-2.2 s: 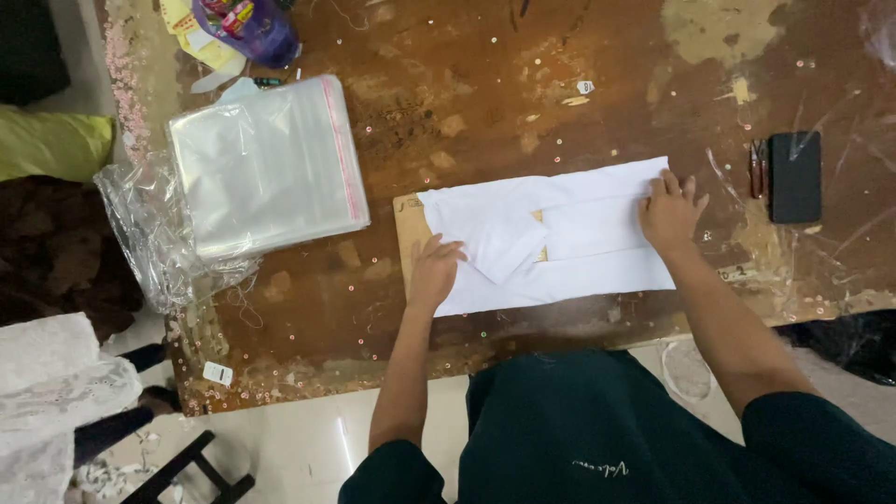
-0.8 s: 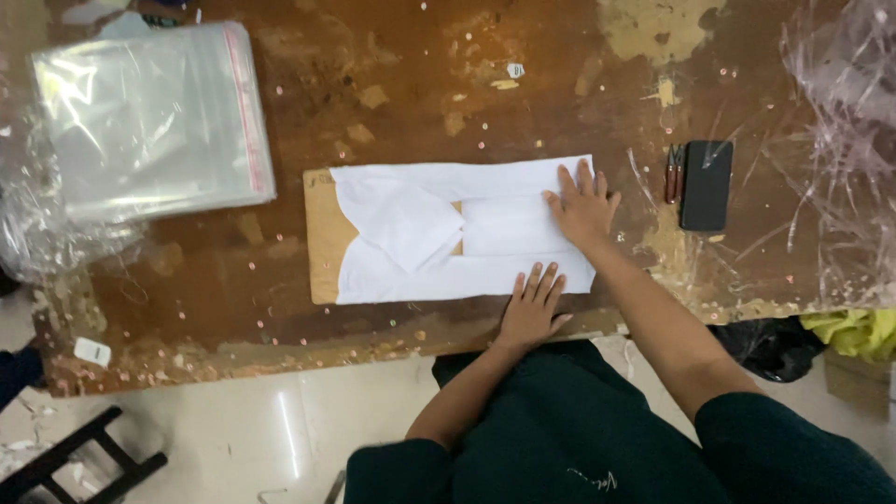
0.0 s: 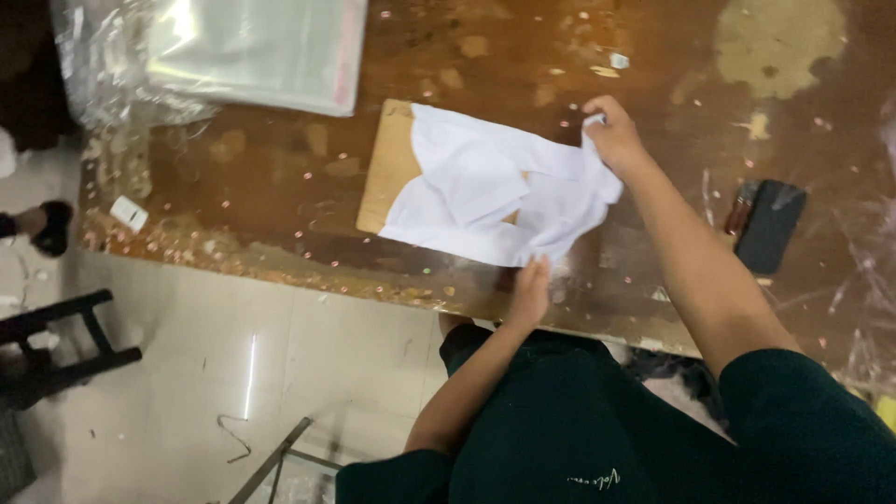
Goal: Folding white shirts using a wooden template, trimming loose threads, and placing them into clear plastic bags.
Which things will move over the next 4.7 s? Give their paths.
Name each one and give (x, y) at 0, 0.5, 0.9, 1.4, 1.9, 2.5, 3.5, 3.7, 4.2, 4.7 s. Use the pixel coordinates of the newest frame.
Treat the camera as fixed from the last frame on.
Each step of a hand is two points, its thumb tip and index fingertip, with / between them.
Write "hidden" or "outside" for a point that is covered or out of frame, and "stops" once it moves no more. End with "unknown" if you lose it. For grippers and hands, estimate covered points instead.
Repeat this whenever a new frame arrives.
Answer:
white shirt: (497, 189) (431, 188) (432, 197) (476, 188) (488, 204) (494, 192) (517, 168) (515, 174) (503, 209) (494, 229)
wooden folding template: (392, 171) (392, 171) (389, 160) (506, 263) (461, 284) (471, 277) (617, 338) (645, 275) (631, 111) (626, 106)
left hand: (547, 258)/(547, 252) (381, 239)/(384, 237) (366, 224)/(357, 230) (404, 260)/(408, 250) (434, 258)/(425, 248) (430, 234)/(422, 239) (526, 219)/(535, 189) (530, 260)/(534, 225) (459, 255)/(424, 232) (469, 273)/(435, 250)
right hand: (588, 127)/(584, 111) (422, 127)/(419, 100) (445, 141)/(460, 126) (539, 158)/(539, 156) (548, 220)/(563, 218) (561, 245)/(578, 240) (660, 395)/(656, 397) (666, 340)/(672, 335) (636, 187)/(655, 183) (540, 241)/(551, 229)

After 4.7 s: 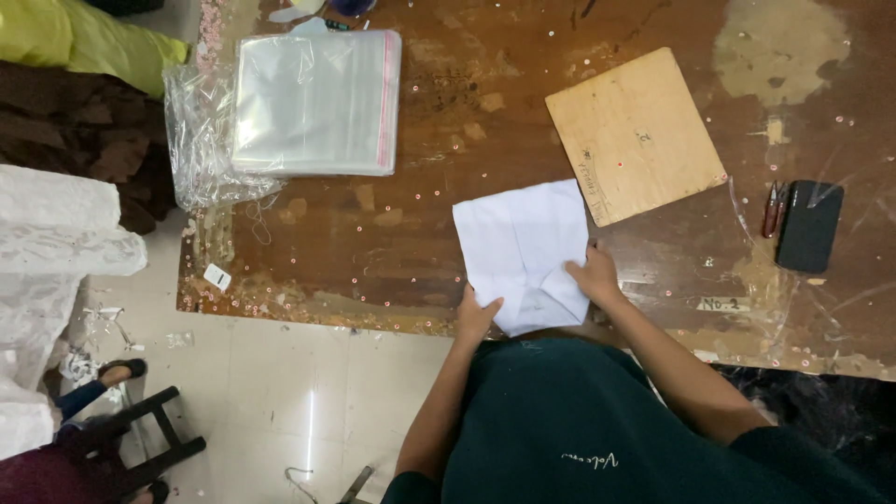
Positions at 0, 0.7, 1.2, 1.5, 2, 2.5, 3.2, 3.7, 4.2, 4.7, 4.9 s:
white shirt: (522, 255) (523, 229) (516, 222) (517, 219) (572, 244) (629, 275) (556, 293) (648, 291) (647, 300) (575, 288) (573, 272)
clear plastic bag: hidden hidden (302, 83) (298, 81) (455, 181) (483, 205) (486, 185) (481, 208) (474, 216) (483, 197) (486, 203)
left hand: (503, 297)/(470, 280) (526, 281)/(529, 265) (366, 141)/(356, 133) (356, 135)/(358, 134) (480, 269)/(473, 272) (537, 282)/(543, 260) (518, 237)/(540, 236) (530, 292)/(532, 262) (536, 278)/(545, 254) (522, 259)/(548, 254) (557, 280)/(576, 261)
right hand: (566, 261)/(576, 249) (513, 236)/(528, 239) (508, 221)/(530, 231) (508, 217)/(529, 229) (564, 246)/(581, 252) (621, 285)/(631, 298) (567, 322)/(566, 313) (642, 315)/(654, 310) (641, 325)/(653, 324) (588, 312)/(586, 299) (578, 310)/(579, 296)

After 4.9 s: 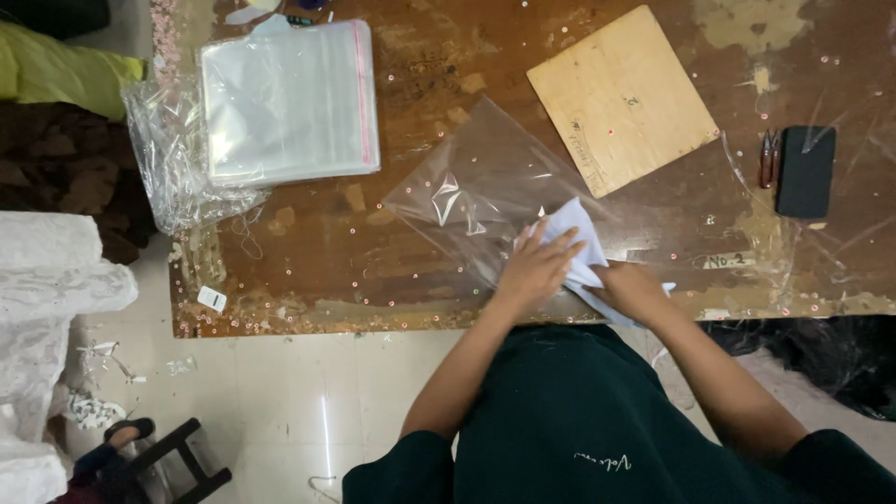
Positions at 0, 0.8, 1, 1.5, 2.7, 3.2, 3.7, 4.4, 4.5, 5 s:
white shirt: (581, 255) (510, 186) (516, 183) (506, 196) (524, 175) (511, 206) (493, 177) (492, 184) (492, 183) (484, 174)
clear plastic bag: (487, 196) (502, 177) (521, 192) (516, 197) (527, 170) (513, 207) (497, 192) (495, 196) (494, 195) (488, 190)
left hand: (568, 265)/(585, 244) (609, 301)/(616, 291) (620, 327)/(645, 315) (600, 310)/(605, 271) (580, 226)/(581, 207) (509, 303)/(466, 265) (477, 286)/(474, 282) (473, 284)/(481, 287) (477, 285)/(481, 283) (438, 271)/(451, 279)
right hand: (591, 292)/(590, 278) (532, 239)/(534, 225) (535, 241)/(537, 222) (524, 238)/(536, 200) (532, 263)/(522, 232) (571, 269)/(575, 251) (555, 281)/(564, 264) (492, 311)/(494, 308) (490, 311)/(494, 308) (855, 248)/(857, 262)

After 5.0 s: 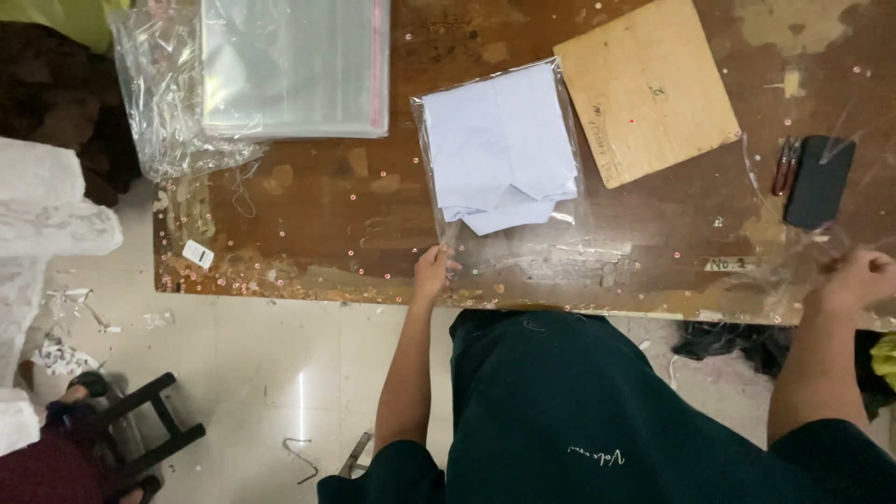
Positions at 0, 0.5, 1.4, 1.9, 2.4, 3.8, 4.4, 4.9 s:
white shirt: (500, 148) (503, 151) (513, 176) (515, 177) (519, 226) hidden hidden hidden
clear plastic bag: (504, 165) (505, 165) (513, 176) (515, 177) (524, 229) hidden hidden hidden
left hand: (442, 245)/(454, 254) (454, 270)/(468, 258) (483, 254)/(479, 243) (491, 280)/(489, 247) (557, 300)/(566, 287) (617, 327)/(634, 304) outside outside
right hand: (859, 260)/(860, 274) (588, 236)/(578, 228) (591, 217)/(594, 209) (570, 259)/(572, 223) (525, 174)/(531, 144) (624, 318)/(639, 290) outside outside

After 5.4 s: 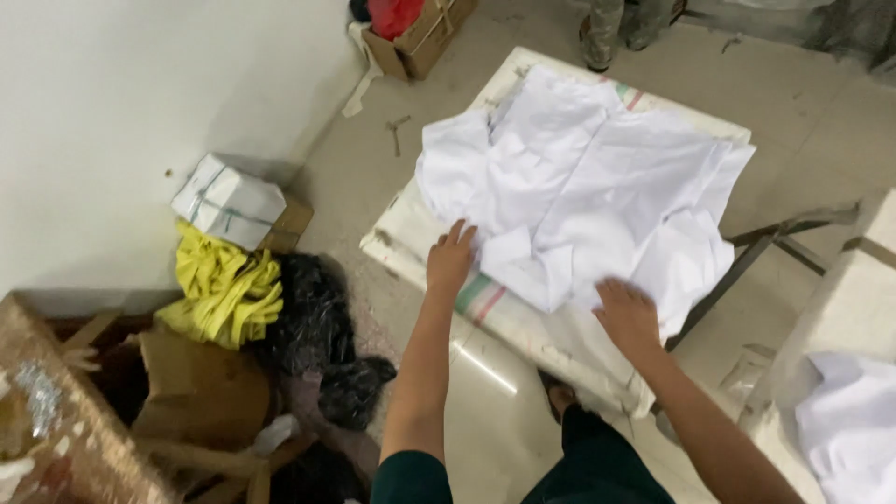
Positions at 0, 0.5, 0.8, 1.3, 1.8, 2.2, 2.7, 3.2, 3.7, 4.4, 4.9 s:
white shirt: (581, 196) (576, 202) (549, 224) (414, 404) outside outside outside outside outside outside outside
left hand: (471, 253)/(473, 229) (456, 222)/(469, 207) (398, 251)/(406, 235) outside outside outside outside outside outside outside outside
right hand: (598, 311)/(600, 286) (626, 295)/(629, 295) (571, 341)/(571, 334) (474, 501)/(481, 494) outside outside outside outside outside outside outside

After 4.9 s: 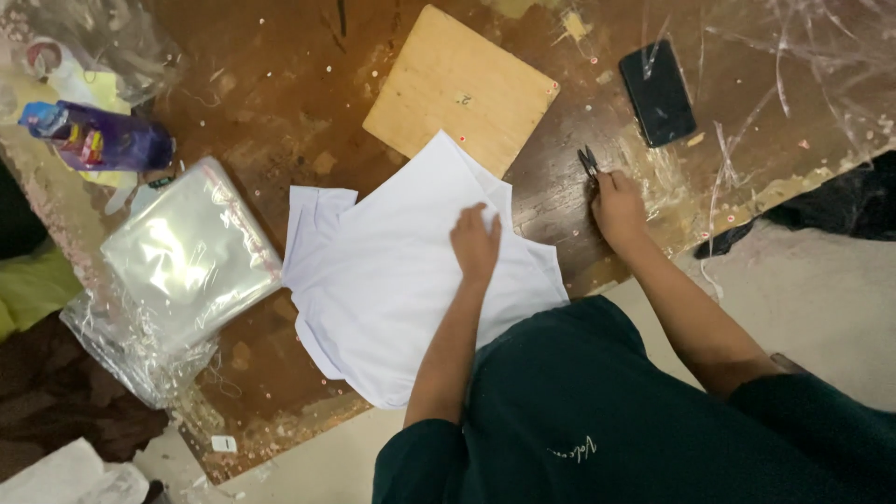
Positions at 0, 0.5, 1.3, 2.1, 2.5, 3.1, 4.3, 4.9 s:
red-handled thread snips: (591, 167) (602, 194) (593, 198) (593, 201) (590, 200) (537, 244) (515, 236) (514, 235)
left hand: (497, 219)/(484, 206) (466, 190)/(464, 198) (499, 245)/(510, 227) (494, 246)/(501, 235) (511, 242)/(509, 232) (505, 233)/(503, 234) stops
right hand: (600, 195)/(600, 179) (607, 229)/(604, 209) (602, 223)/(602, 217) (605, 224)/(605, 219) (600, 227)/(605, 221) (543, 260)/(542, 253) (516, 244)/(520, 234) (515, 242)/(516, 234)

